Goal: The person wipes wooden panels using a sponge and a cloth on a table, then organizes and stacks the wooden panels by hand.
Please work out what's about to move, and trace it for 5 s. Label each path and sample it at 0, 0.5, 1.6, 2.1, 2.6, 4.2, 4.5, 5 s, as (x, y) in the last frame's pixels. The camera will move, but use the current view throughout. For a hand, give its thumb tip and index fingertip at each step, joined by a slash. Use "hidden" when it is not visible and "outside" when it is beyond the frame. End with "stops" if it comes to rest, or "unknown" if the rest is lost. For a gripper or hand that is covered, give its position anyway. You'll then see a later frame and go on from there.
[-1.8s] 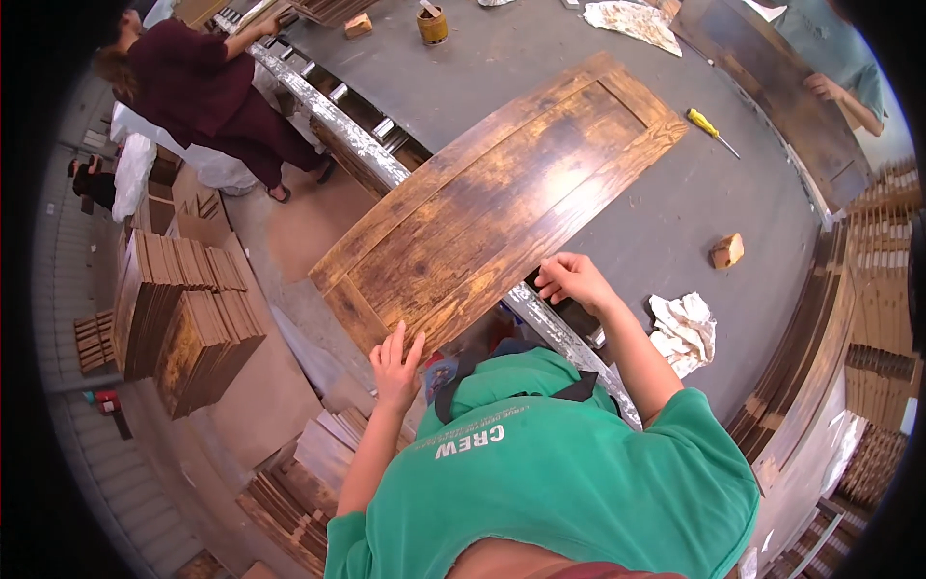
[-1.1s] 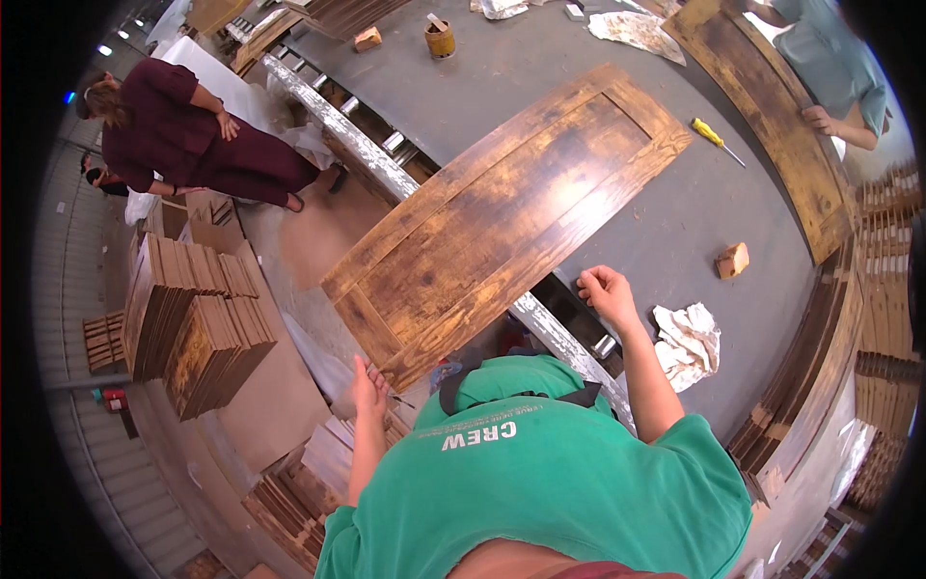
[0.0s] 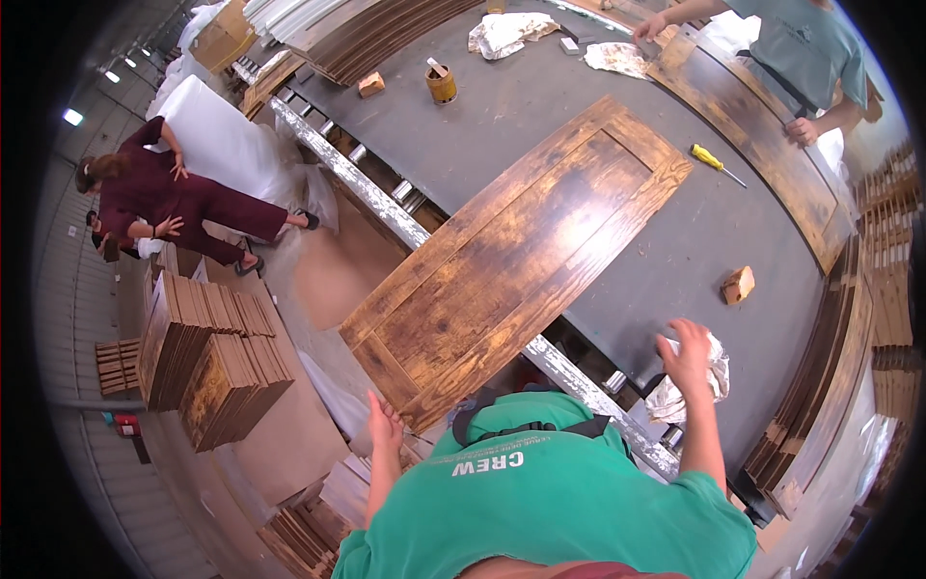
white wiping cloth: (692, 378) (712, 357) (626, 135) (555, 247) (382, 341) (618, 276) (633, 282) (633, 282)
left hand: (367, 393)/(384, 401) (382, 387)/(409, 383) (388, 390)/(404, 397) (397, 375)/(416, 372) (374, 385)/(427, 377) (419, 388)/(442, 392) stops
right hand: (662, 341)/(672, 324) (737, 349)/(741, 341) (627, 143)/(638, 130) (565, 261)/(579, 237) (398, 348)/(381, 329) (631, 306)/(635, 285) (652, 311)/(660, 293) (651, 311)/(660, 294)

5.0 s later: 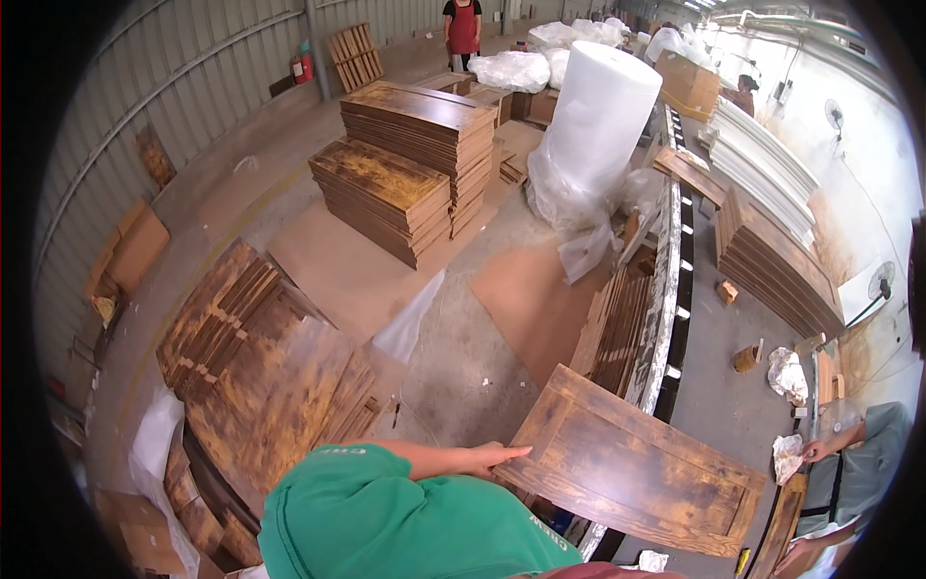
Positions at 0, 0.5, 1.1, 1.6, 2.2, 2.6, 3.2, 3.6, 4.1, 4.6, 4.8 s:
left hand: (530, 450)/(524, 464) (495, 423)/(490, 443) (426, 318)/(427, 329) (430, 294)/(431, 303) (396, 145)/(398, 148) (447, 106)/(435, 108) stops
right hand: outside outside (663, 542)/(668, 545) (636, 290)/(638, 281) (571, 257)/(573, 260) (600, 233)/(599, 237) (542, 141)/(541, 143) (500, 106)/(494, 98) (512, 130)/(509, 130) (573, 177)/(574, 180) (566, 177)/(568, 180)

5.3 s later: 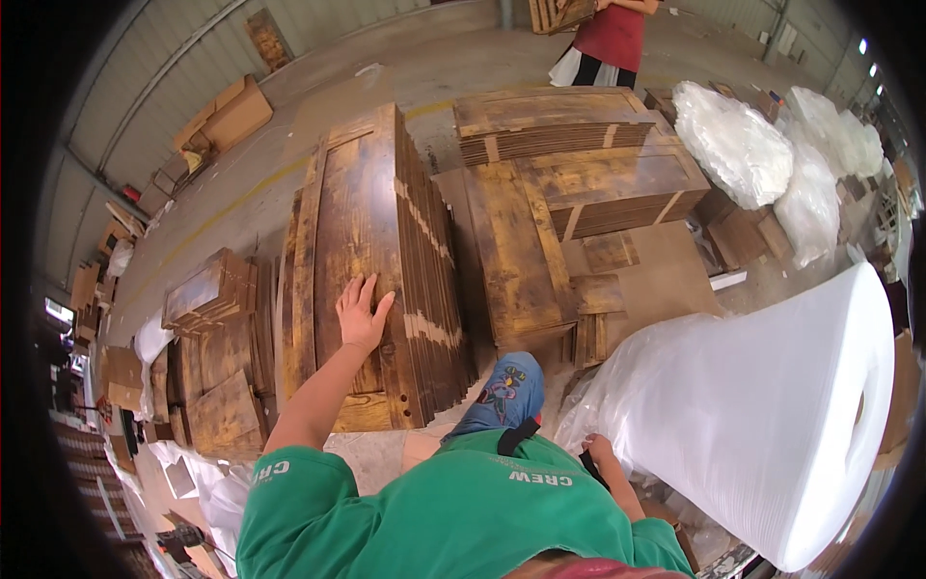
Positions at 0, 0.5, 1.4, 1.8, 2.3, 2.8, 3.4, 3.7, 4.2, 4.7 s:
right hand: (581, 445)/(586, 439) (584, 442)/(589, 436) (584, 446)/(589, 441) (584, 444)/(588, 437) (579, 302)/(582, 275) (540, 323)/(547, 321) (615, 227)/(613, 228) (645, 222)/(642, 222) (729, 229)/(728, 231) (720, 211)/(722, 211)

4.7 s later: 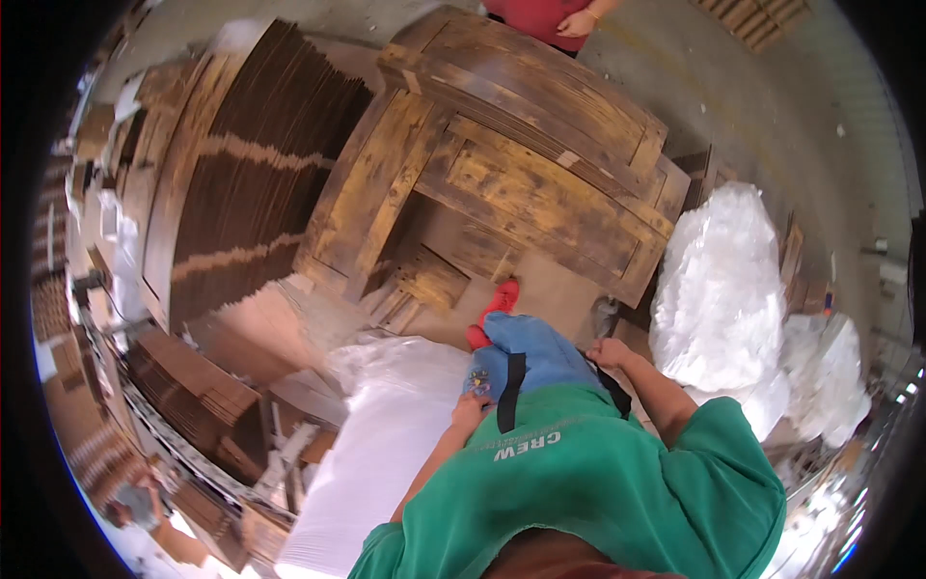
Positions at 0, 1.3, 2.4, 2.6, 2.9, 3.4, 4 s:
long brown wooden panel with drilled holes: (532, 84) (532, 84) (535, 84) (540, 67) (588, 62) (607, 68) (611, 58)
left hand: (492, 409)/(489, 403) (538, 354)/(521, 349) (513, 325)/(497, 324) (514, 329)/(499, 328) (512, 331)/(497, 328) stops
right hand: (586, 355)/(594, 354) (597, 148)/(604, 123) (602, 152)/(596, 121) (632, 124)/(618, 98) (656, 101)/(635, 80) (659, 91)/(639, 75) (660, 68)/(648, 56)

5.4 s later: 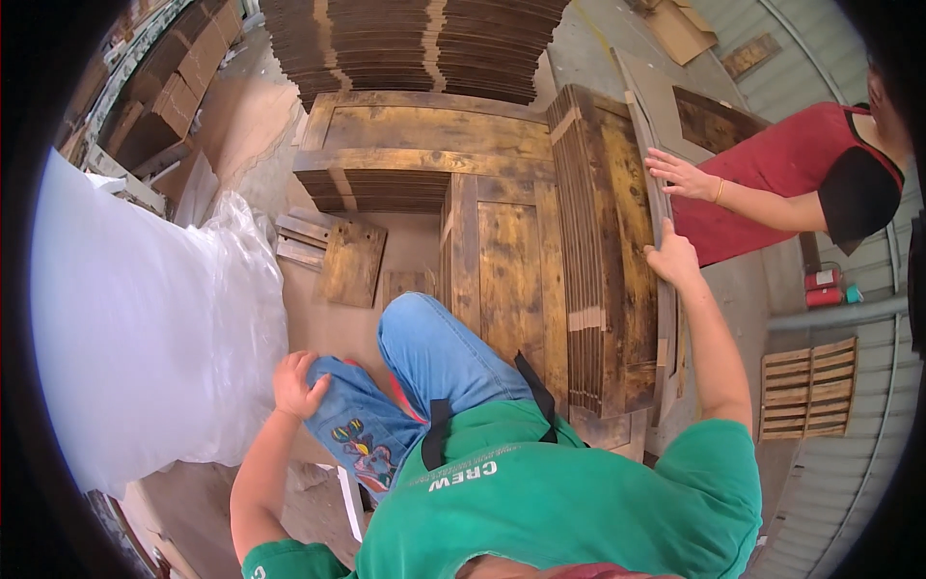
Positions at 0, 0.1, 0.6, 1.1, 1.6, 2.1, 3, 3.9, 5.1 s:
long brown wooden panel with drilled holes: (657, 239) (653, 239) (637, 236) (633, 235) (690, 265) (672, 288) (609, 224) (539, 236) (560, 232)
left hand: (327, 380)/(315, 359) (327, 380)/(315, 359) (326, 381)/(314, 360) (324, 382)/(313, 361) (325, 379)/(315, 360) (528, 326)/(531, 298) (572, 363)/(571, 322) (474, 326)/(477, 301) (437, 328)/(440, 319)
right hand: (650, 250)/(670, 219) (638, 251)/(659, 221) (594, 257)/(624, 226) (599, 257)/(624, 225) (706, 232)/(708, 213) (694, 183)/(691, 184) (638, 175)/(640, 177) (613, 274)/(598, 279) (665, 383)/(677, 373)

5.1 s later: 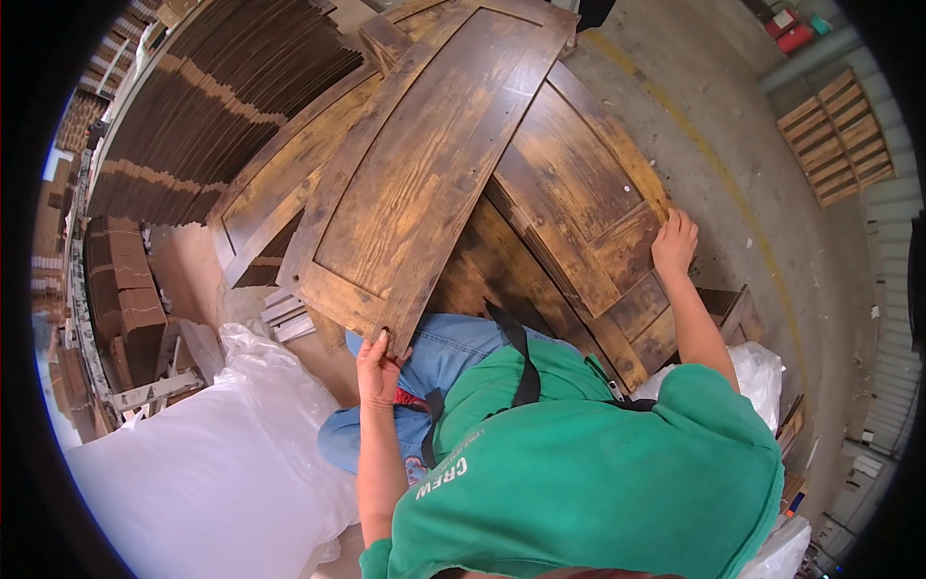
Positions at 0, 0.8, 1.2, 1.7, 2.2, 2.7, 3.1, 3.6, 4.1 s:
long brown wooden panel with drilled holes: (427, 166) (413, 168) (397, 163) (405, 167) (384, 191) (383, 175) (423, 202) (415, 222) (403, 223)
left hand: (379, 336)/(380, 325) (386, 336)/(393, 330) (308, 327)/(314, 331) (306, 331)/(312, 327) (297, 311)/(304, 303) (305, 257)/(313, 253) (317, 280)/(321, 286) (339, 272)/(342, 276) (378, 261)/(385, 255)
right hand: (664, 225)/(670, 208) (513, 153)/(500, 130) (514, 131)/(487, 107) (515, 135)/(498, 110) (540, 180)/(518, 149) (513, 195)/(500, 158) (530, 184)/(532, 164) (546, 139)/(551, 112) (518, 160)/(524, 128)

